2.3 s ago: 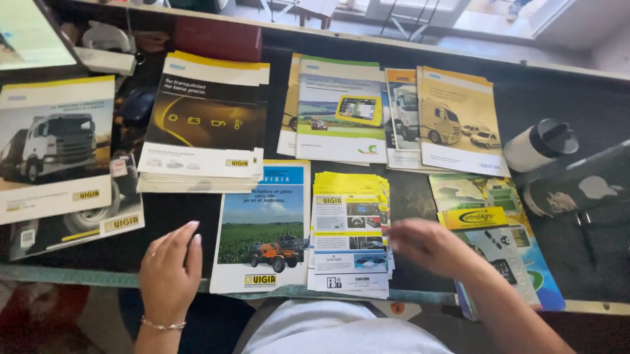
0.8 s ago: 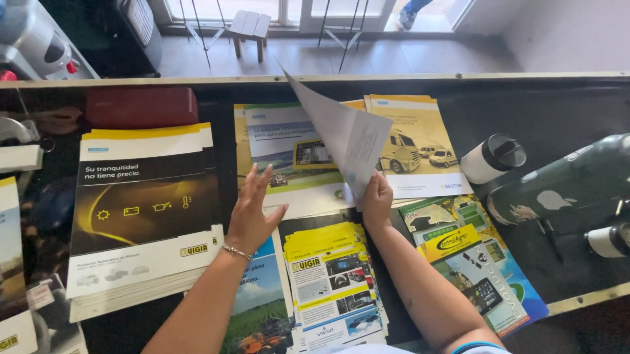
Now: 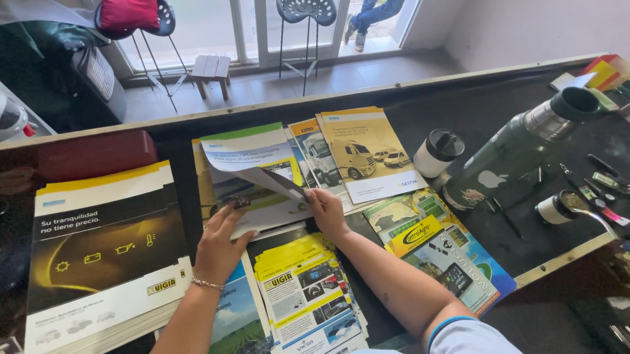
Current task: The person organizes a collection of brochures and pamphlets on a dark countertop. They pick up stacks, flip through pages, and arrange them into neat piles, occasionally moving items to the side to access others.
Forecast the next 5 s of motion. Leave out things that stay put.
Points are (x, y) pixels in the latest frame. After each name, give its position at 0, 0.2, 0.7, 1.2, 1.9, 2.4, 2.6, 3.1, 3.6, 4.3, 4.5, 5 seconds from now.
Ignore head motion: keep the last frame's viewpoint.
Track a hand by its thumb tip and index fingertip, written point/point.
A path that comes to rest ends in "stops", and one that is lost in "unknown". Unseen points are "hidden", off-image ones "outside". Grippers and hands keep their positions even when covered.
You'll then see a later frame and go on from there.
bunch of green-topped GPS agriculture brochures: (254, 169) (254, 169) (252, 171) (254, 171) (243, 175) (261, 163) (283, 148) (237, 181) (240, 174) (303, 132) (303, 133) (223, 215)
left hand: (256, 234)/(245, 211) (251, 227)/(240, 217) (253, 228)/(237, 220) (247, 223)/(226, 207) (244, 226)/(213, 198) (248, 227)/(223, 198) (248, 227)/(224, 199) (242, 223)/(201, 195) (244, 229)/(218, 201) (218, 214)/(194, 199) (221, 214)/(208, 198) (209, 217)/(201, 201)
right hand: (307, 192)/(304, 201) (297, 198)/(296, 203) (287, 220)/(282, 208) (288, 215)/(286, 203) (292, 207)/(286, 196) (317, 186)/(311, 188) (329, 178)/(321, 178) (286, 213)/(282, 210) (300, 209)/(285, 198) (325, 183)/(326, 184) (330, 186)/(328, 187) (286, 233)/(273, 224)

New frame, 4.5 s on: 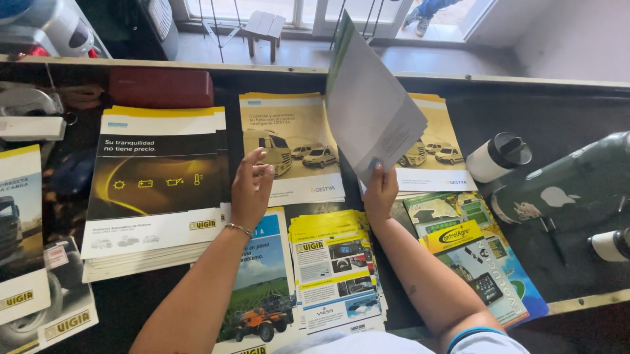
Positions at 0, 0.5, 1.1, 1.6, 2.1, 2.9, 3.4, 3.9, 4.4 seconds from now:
bunch of green-topped GPS agriculture brochures: (370, 103) (276, 166) (292, 130) (301, 143) (311, 190) (294, 146) (292, 144) (287, 144) (266, 116)
left hand: (270, 169)/(261, 151) (269, 167)/(263, 150) (272, 180)/(267, 148) (281, 187)/(272, 164) (280, 187)/(277, 174) (280, 191)/(278, 189) (278, 190)/(275, 186) (279, 194)/(277, 189) (268, 176)/(274, 163)
right hand: (379, 165)/(376, 165) (330, 201)/(321, 189) (338, 202)/(368, 147) (331, 192)/(351, 177) (333, 195)/(334, 187) (329, 186)/(342, 176) (328, 185)/(340, 175) (330, 185)/(340, 176) (332, 227)/(327, 193)

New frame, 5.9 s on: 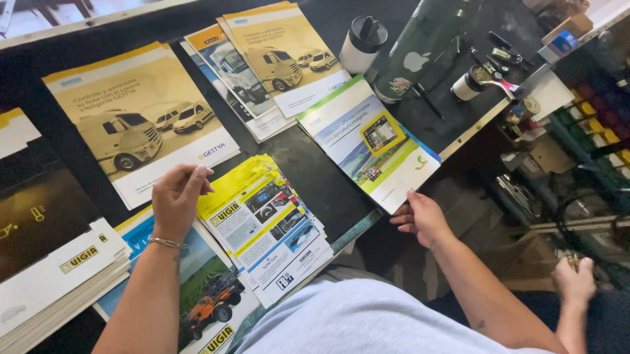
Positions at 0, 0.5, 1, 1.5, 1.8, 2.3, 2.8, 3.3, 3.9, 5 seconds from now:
left hand: (203, 170)/(213, 173) (201, 172)/(211, 174) (201, 172)/(210, 174) (210, 174)/(211, 177) (221, 181)/(222, 184) (216, 176)/(218, 179) (215, 173)/(218, 174) (214, 174)/(217, 175) (212, 174)/(215, 176) (139, 170)/(108, 152)
right hand: (412, 190)/(401, 197) (409, 192)/(401, 200) (408, 195)/(404, 211) (217, 154)/(209, 137) (191, 163)/(182, 146) (194, 160)/(181, 147) (196, 161)/(184, 147) (195, 162)/(182, 147) (191, 162)/(179, 148) (190, 172)/(181, 152)

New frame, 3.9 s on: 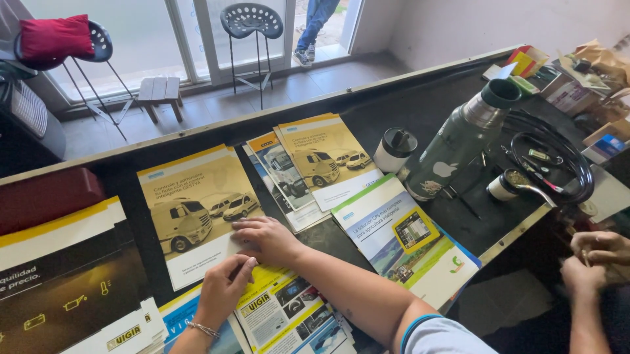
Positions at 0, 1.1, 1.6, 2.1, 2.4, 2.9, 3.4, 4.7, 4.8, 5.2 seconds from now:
yellow Gestya truck brochure: (202, 212) (202, 212) (202, 212) (202, 213) (198, 209) (195, 204) (233, 181) (324, 161) stops
left hand: (255, 264)/(257, 266) (195, 258)/(175, 242) (175, 257)/(154, 237) (177, 257)/(155, 236) (167, 252)/(147, 236) (137, 256)/(139, 247) (172, 253)/(155, 245) (175, 261)/(150, 252) stops
right hand: (238, 251)/(230, 236) (235, 260)/(231, 241) (233, 268)/(225, 239) (232, 258)/(224, 245) (238, 248)/(226, 243) (242, 225)/(241, 218) (265, 207)/(264, 201) (363, 183)/(353, 184) (364, 186)/(352, 188) (357, 203)/(336, 194)

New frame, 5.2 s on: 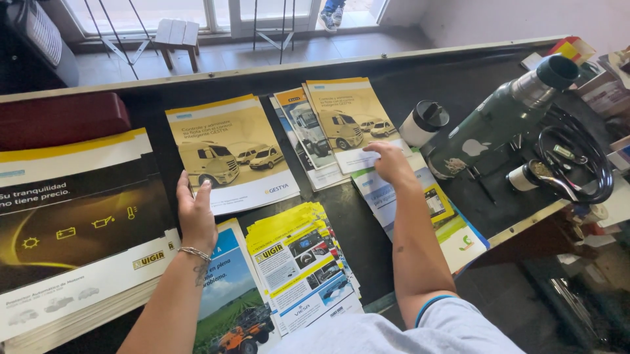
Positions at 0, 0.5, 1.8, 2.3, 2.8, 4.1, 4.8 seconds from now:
left hand: (212, 183)/(186, 171) (215, 181)/(192, 169) (217, 184)/(192, 168) (222, 181)/(193, 168) (220, 180)/(192, 166) (226, 180)/(195, 162) (224, 178)/(193, 161)
right hand: (382, 163)/(363, 151) (266, 208)/(257, 191) (271, 202)/(261, 193) (274, 199)/(264, 193) (273, 199)/(263, 192) (271, 197)/(262, 189) (272, 194)/(261, 189)

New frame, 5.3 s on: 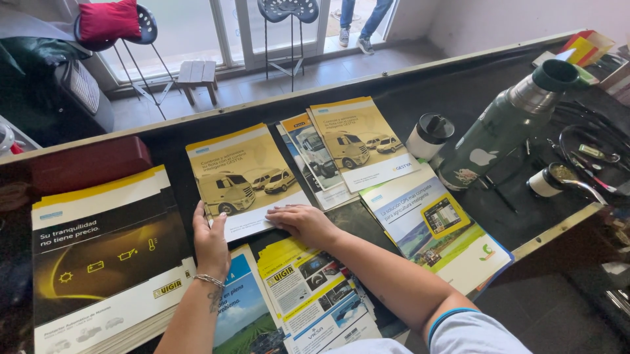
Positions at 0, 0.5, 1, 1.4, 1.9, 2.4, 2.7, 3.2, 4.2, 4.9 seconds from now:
yellow Gestya truck brochure: (245, 181) (244, 176) (244, 177) (244, 175) (244, 176) (246, 175) (245, 175) (250, 167) (265, 137) (363, 133)
left hand: (226, 216)/(202, 202) (213, 210)/(203, 203) (213, 210)/(206, 202) (210, 207)/(208, 203) (222, 208)/(219, 209) (240, 214)/(226, 208) (239, 219)/(226, 208) (248, 222)/(238, 206) (248, 216)/(232, 190) (247, 217)/(237, 192)
right hand: (280, 224)/(266, 218) (285, 218)/(272, 210) (282, 219)/(270, 211) (283, 219)/(270, 212) (282, 220)/(269, 213) (280, 221)/(267, 215) (281, 221)/(266, 215) (281, 223)/(266, 212) (294, 192)/(282, 211) (389, 153)/(387, 157)

